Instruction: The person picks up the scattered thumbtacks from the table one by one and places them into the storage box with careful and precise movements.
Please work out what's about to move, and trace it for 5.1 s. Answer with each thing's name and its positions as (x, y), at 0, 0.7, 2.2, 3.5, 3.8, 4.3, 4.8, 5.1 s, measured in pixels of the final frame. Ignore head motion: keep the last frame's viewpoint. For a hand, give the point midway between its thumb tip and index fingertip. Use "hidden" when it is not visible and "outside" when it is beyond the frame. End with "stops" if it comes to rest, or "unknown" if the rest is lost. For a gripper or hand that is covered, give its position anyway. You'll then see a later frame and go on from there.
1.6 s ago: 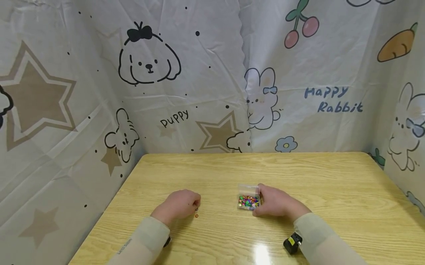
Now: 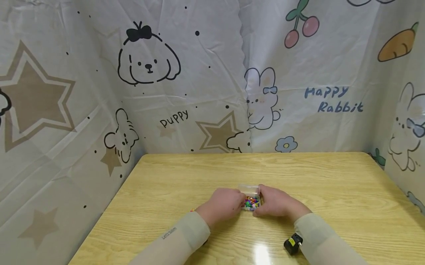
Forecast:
small reddish thumbtack: hidden hidden hidden hidden (218, 197) (193, 203) (190, 210) (190, 213)
left hand: (235, 201) (206, 200) (221, 201) (234, 199) (216, 195) (188, 204) (186, 208) (185, 204)

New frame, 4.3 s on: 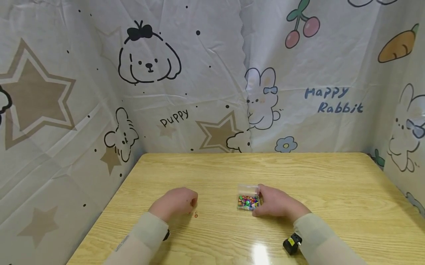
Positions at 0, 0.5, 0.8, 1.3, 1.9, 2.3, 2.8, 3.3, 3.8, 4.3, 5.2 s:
small reddish thumbtack: (193, 202) (190, 210) (190, 212) hidden hidden hidden hidden hidden hidden hidden hidden
small colored thumbtack: hidden hidden hidden hidden hidden hidden (212, 198) (196, 206) hidden hidden hidden
left hand: (188, 203) (185, 207) (184, 203) (210, 199) (235, 200) (231, 200) (207, 198) (190, 206) (195, 201) (220, 201) (236, 200)

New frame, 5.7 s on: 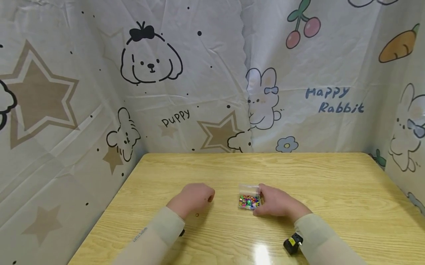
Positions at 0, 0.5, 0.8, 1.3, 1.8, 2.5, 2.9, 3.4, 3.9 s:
small colored thumbtack: hidden hidden hidden hidden hidden (213, 198) (201, 207) hidden hidden
left hand: (205, 199) (197, 204) (206, 200) (233, 199) (238, 202) (209, 199) (196, 207) (202, 208) (232, 203)

